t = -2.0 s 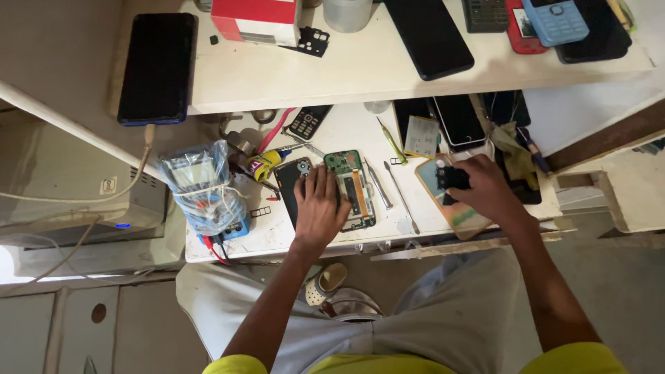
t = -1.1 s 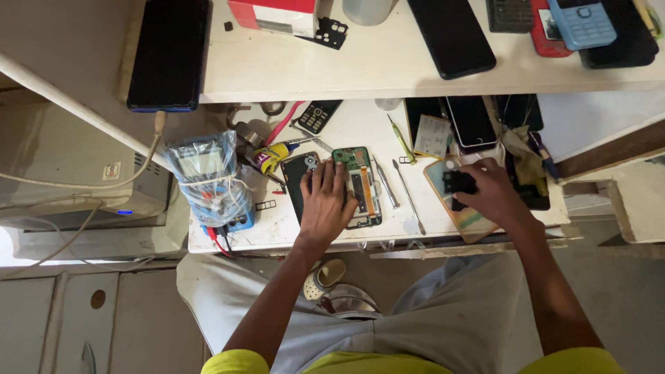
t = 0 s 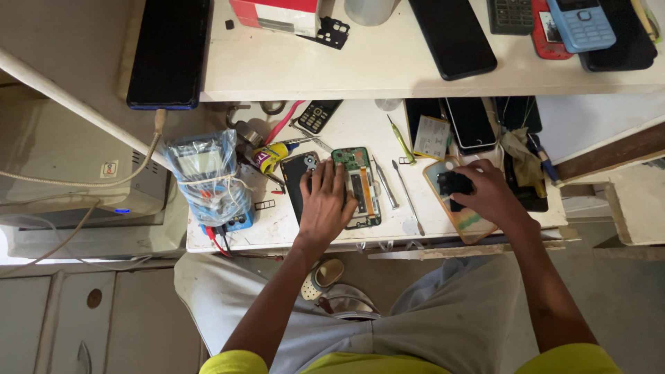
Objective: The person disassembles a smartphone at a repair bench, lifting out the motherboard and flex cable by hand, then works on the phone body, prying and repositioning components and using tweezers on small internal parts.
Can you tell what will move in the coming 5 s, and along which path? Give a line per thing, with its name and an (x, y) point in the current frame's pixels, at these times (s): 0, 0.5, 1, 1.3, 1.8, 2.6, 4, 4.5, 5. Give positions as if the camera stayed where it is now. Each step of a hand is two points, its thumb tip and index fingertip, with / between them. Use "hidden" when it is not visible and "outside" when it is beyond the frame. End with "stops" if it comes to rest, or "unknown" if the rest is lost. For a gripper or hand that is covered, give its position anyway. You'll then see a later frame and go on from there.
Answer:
left hand: (350, 194)/(337, 164) (351, 195)/(339, 163) (355, 201)/(350, 173) (353, 203)/(352, 171) (359, 203)/(358, 170) (357, 206)/(357, 172) (359, 206)/(358, 173) (360, 206)/(359, 173) (361, 208)/(365, 178)
right hand: (454, 199)/(454, 171) (447, 176)/(451, 160) (368, 174)/(368, 166) (368, 175)/(370, 170) (369, 179)/(367, 166) (372, 187)/(368, 175) (373, 197)/(368, 172) stops

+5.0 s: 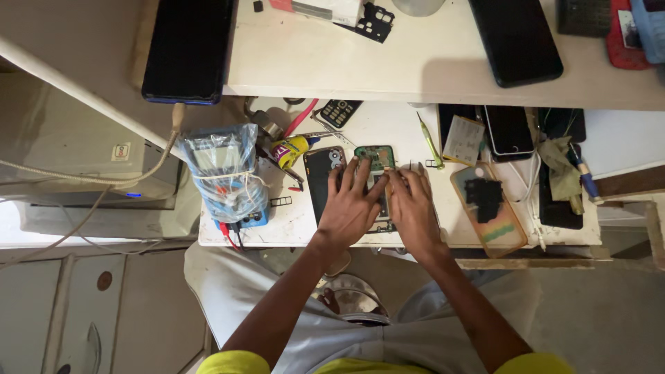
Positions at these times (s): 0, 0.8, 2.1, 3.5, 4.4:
right hand: (395, 194)/(390, 169) (403, 196)/(394, 169) (404, 200)/(390, 169) (394, 169)/(396, 166) (397, 176)/(390, 164)

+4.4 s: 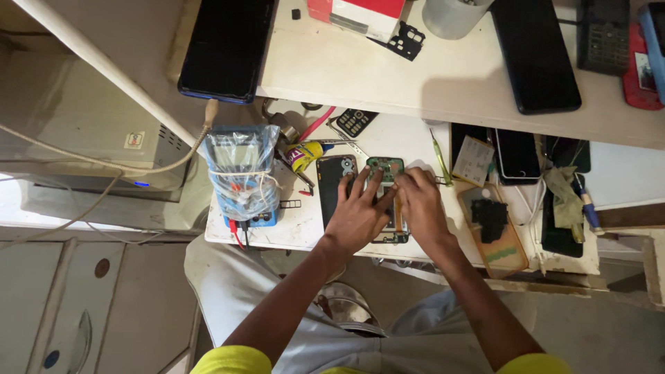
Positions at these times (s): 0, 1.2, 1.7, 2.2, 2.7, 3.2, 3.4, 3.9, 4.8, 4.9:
opened smartphone with green circuit board: (387, 199) (387, 199) (387, 199) (387, 199) (388, 197) (395, 199) (402, 209) (410, 222) (414, 230) (415, 230)
left hand: (385, 217)/(393, 187) (382, 212)/(391, 183) (380, 214)/(390, 185) (379, 216)/(389, 184) (378, 203)/(383, 172) (403, 188)/(395, 171) (410, 197)/(401, 186) (413, 210)/(405, 191) (419, 212)/(405, 193) (419, 213)/(405, 194)
right hand: (402, 190)/(396, 177) (406, 202)/(396, 180) (408, 204)/(396, 181) (393, 183)/(400, 174) (399, 175)/(401, 168) (421, 189)/(414, 183) (422, 206)/(416, 198) (430, 217)/(423, 203) (427, 220)/(426, 211) (428, 217)/(426, 210)

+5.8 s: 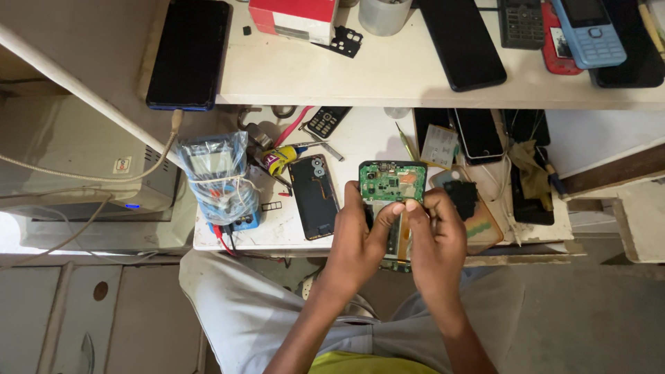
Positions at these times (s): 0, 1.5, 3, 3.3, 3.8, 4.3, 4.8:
left hand: (400, 204)/(374, 194) (398, 215)/(376, 203) (402, 216)/(377, 196) (400, 217)/(378, 198) (388, 206)/(376, 191) stops
right hand: (412, 203)/(414, 216) (406, 212)/(406, 220) (410, 214)/(405, 211) (412, 213)/(405, 210) (409, 208)/(402, 206) (412, 210)/(409, 204) (407, 207)/(398, 196)

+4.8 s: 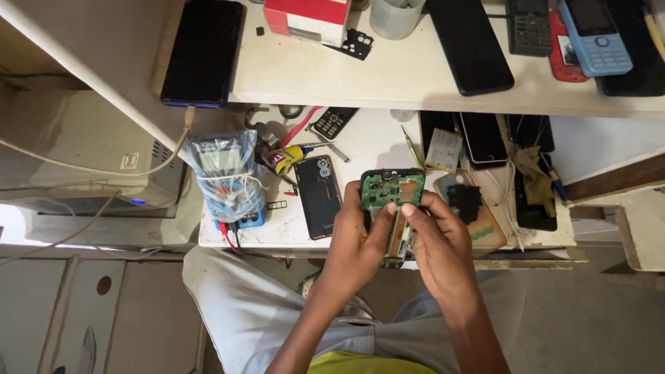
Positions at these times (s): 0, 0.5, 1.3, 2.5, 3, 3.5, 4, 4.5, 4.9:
right hand: (411, 210)/(402, 198) (408, 210)/(401, 200) (412, 211)/(406, 203) (413, 214)/(407, 205) (417, 212)/(413, 205) (404, 213)/(397, 205) (404, 216)/(394, 203) (402, 214)/(394, 210) (407, 215)/(394, 199)

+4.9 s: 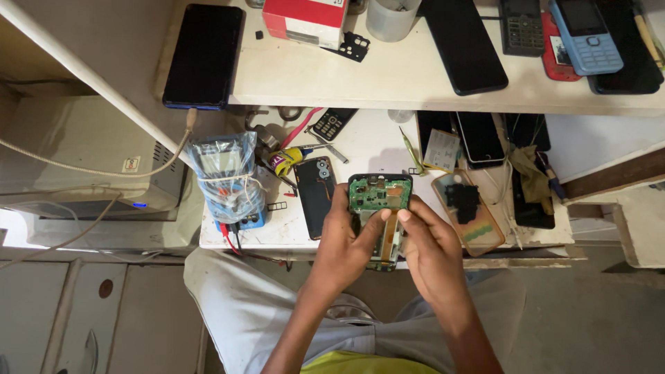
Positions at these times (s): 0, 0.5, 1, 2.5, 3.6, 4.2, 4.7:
left hand: (386, 211)/(372, 192) (386, 211)/(374, 193) (394, 219)/(376, 196) (395, 225)/(377, 198) (384, 207)/(370, 193) stops

